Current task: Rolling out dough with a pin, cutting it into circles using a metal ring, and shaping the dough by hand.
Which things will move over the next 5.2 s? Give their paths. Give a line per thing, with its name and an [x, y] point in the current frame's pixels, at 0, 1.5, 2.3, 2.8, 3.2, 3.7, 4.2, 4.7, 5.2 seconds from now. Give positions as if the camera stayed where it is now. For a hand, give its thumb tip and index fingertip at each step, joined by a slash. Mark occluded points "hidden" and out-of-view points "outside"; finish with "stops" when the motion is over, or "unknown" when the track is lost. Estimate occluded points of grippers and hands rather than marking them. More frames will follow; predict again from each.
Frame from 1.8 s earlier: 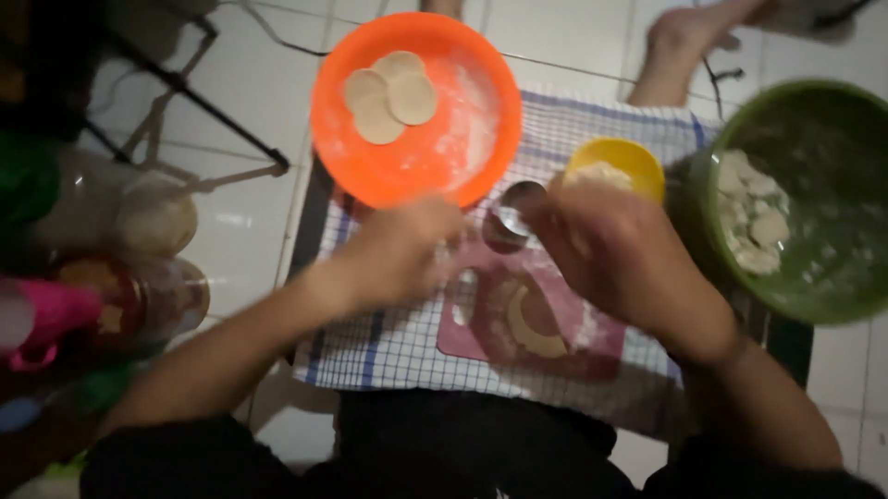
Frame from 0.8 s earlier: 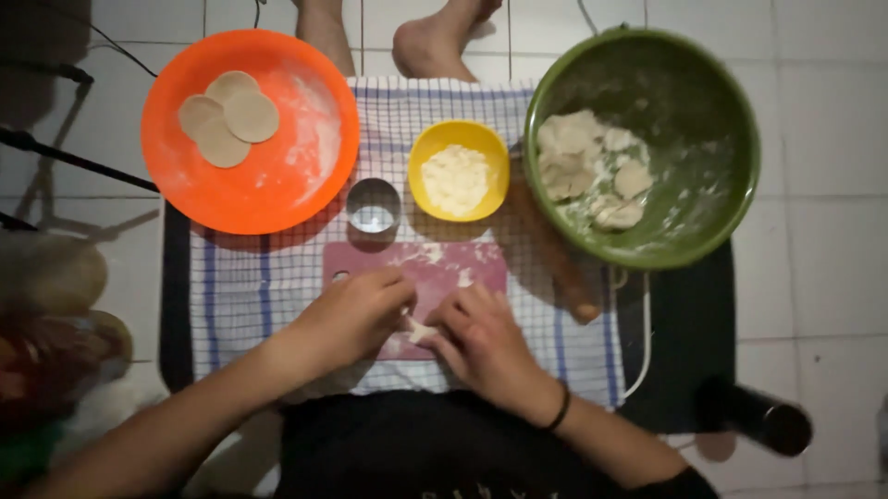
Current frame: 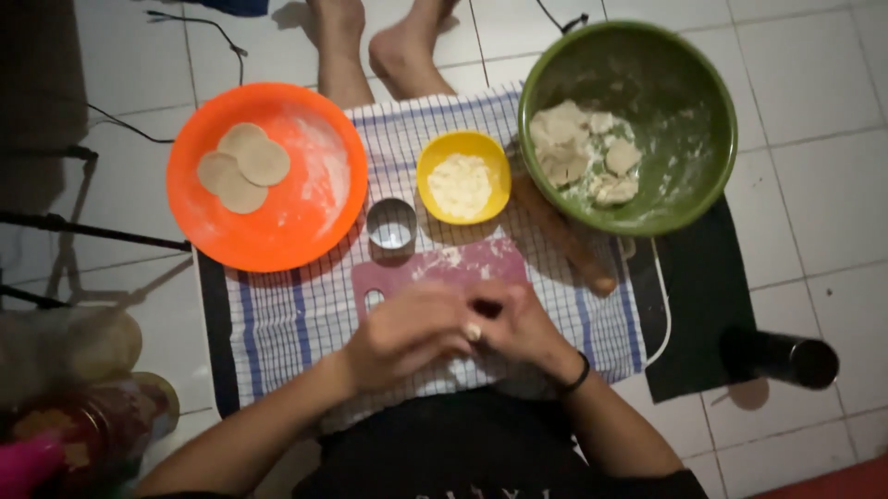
small dough scrap: [473, 333] [454, 327] [469, 310] [463, 315] [463, 314] [462, 300] [451, 312] stops
left hand: [473, 345]/[476, 326] [465, 342]/[457, 335] [468, 329]/[468, 304] [462, 333]/[466, 302] [464, 332]/[467, 306] [450, 316]/[456, 300] [453, 328]/[452, 308] [451, 327]/[451, 311] [432, 373]/[422, 367]
right hand: [460, 322]/[457, 310] [467, 336]/[456, 289] [474, 311]/[480, 303] [474, 318]/[474, 311] [477, 314]/[478, 302] [487, 313]/[484, 291] [460, 333]/[455, 313] [453, 336]/[455, 313] [447, 333]/[451, 328]

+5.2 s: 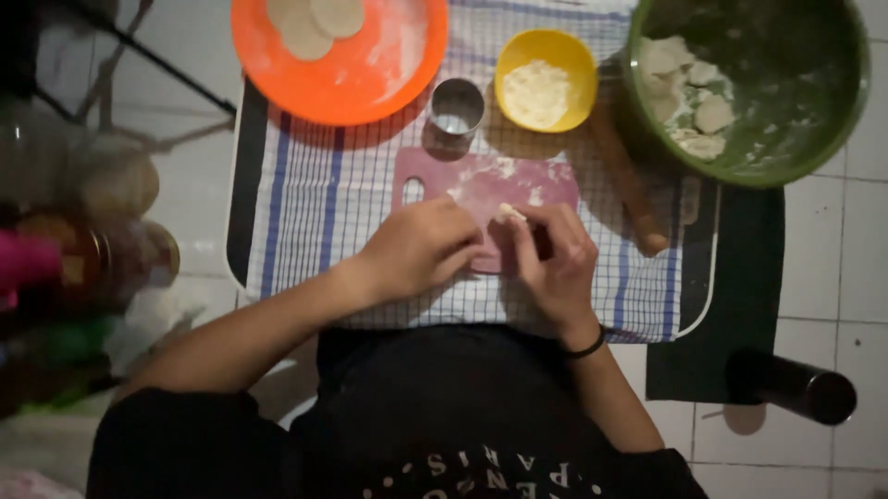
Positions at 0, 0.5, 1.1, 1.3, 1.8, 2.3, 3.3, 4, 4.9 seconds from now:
small dough scrap: [508, 215] [478, 219] [483, 228] stops
clear plastic bag of flour: hidden [128, 359] [128, 359] [148, 339] [149, 334] [110, 352] [524, 192] [603, 167] [606, 161]
left hand: [484, 252]/[474, 245] [365, 286]/[366, 281] [151, 337]/[127, 332] [130, 369]/[120, 353] [101, 355]/[105, 357] [44, 334]/[48, 330] [542, 119]/[543, 128] [563, 103]/[556, 97] [548, 62]/[552, 49]
right hand: [509, 217]/[514, 212] [447, 236]/[446, 221] [286, 312]/[277, 306] [278, 318]/[264, 312] [284, 317]/[265, 311] [309, 298]/[287, 273] [496, 254]/[521, 171] [566, 239]/[588, 157] [587, 216]/[644, 184]

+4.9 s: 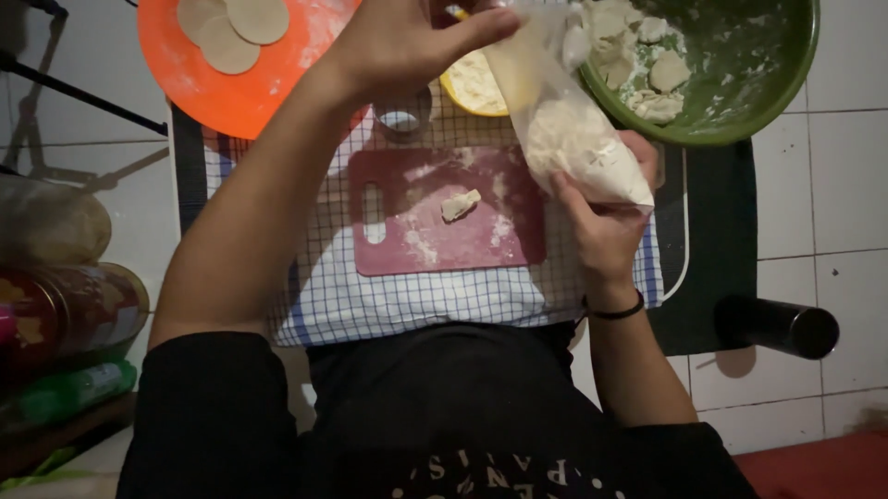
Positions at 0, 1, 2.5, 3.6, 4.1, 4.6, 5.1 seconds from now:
clear plastic bag of flour: [572, 122] [586, 118] [602, 94] [606, 80] [613, 83] [619, 92] [620, 76]
left hand: [505, 28]/[507, 16] [511, 11]/[517, 18] [505, 33]/[511, 16] [496, 24]/[490, 16] [498, 32]/[503, 17] [501, 49]/[515, 26] [491, 27]/[503, 15]
right hand: [560, 179]/[609, 139] [571, 164]/[631, 117] [601, 128]/[660, 86] [607, 110]/[670, 66] [617, 118]/[678, 77] [629, 129]/[696, 88] [620, 100]/[687, 61]

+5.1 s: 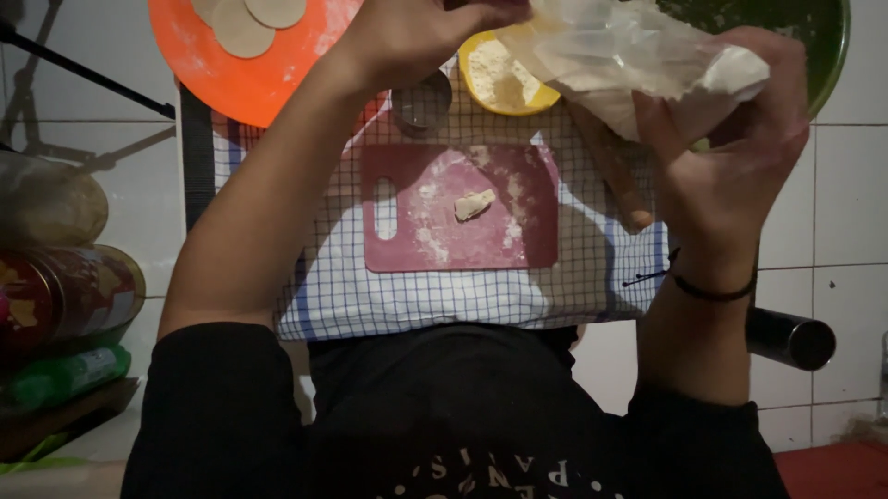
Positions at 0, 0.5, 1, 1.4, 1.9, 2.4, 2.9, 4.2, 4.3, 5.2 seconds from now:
clear plastic bag of flour: [638, 67] [646, 66] [622, 115] [579, 145] [601, 200] [592, 198] [596, 196] [562, 193] [541, 202] [105, 291]
left hand: [505, 14]/[517, 2] [512, 9]/[512, 1] [519, 42]/[551, 18] [574, 91]/[613, 52] [634, 167]/[657, 172] [589, 169]/[624, 134] [596, 133]/[573, 127] [546, 212]/[553, 184] [510, 217]/[533, 187] [49, 331]/[66, 274]
right hand: [636, 92]/[710, 51] [644, 92]/[722, 54] [631, 150]/[691, 129] [568, 192]/[614, 153] [601, 185]/[712, 103] [618, 214]/[641, 203] [628, 228]/[654, 216] [615, 175]/[635, 163] [602, 181]/[615, 172] [485, 220]/[480, 195]

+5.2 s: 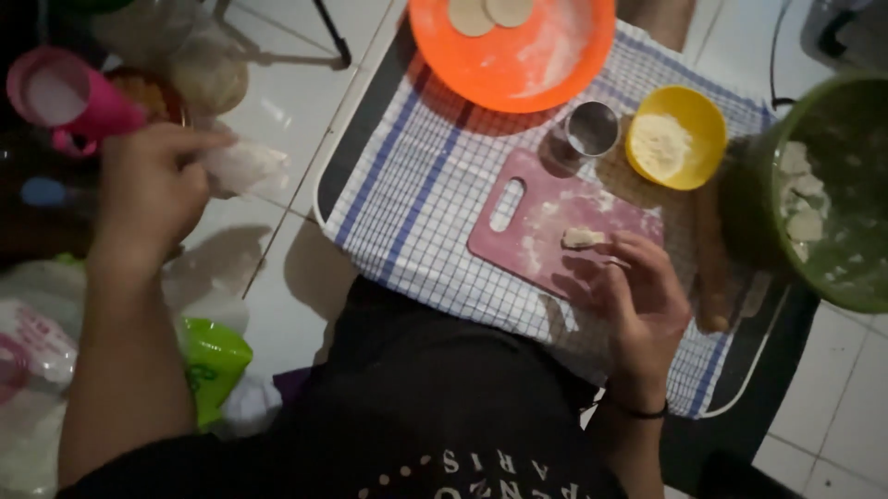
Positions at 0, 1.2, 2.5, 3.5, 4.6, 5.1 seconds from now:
large lump of dough: [794, 177] [794, 177] [794, 177] hidden [808, 189] [784, 179]
left hand: [187, 177]/[223, 136] [462, 212]/[471, 206] [564, 244]/[587, 237] [762, 163]/[761, 155] [806, 186]/[794, 168] [741, 175]/[769, 161]
right hand: [607, 273]/[616, 250] [560, 234]/[568, 216] [805, 214]/[814, 201] [802, 176]/[800, 148] [845, 181]/[847, 172] [879, 147]/[857, 180]

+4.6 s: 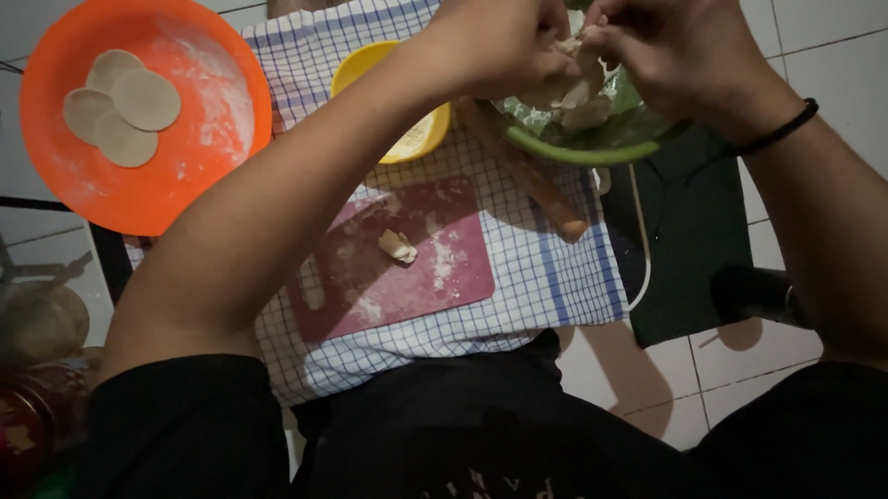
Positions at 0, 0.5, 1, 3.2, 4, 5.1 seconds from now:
large lump of dough: [566, 72] [555, 64] [529, 60] [501, 75] stops
small pinch of dough: hidden hidden hidden [453, 60] [382, 110] [375, 124]
left hand: [565, 68]/[545, 57] [519, 85]/[532, 54] outside unknown
right hand: [589, 42]/[583, 34] outside/[613, 20] outside/[548, 1] [462, 73]/[457, 53] [389, 109]/[399, 112] [390, 137]/[372, 123]

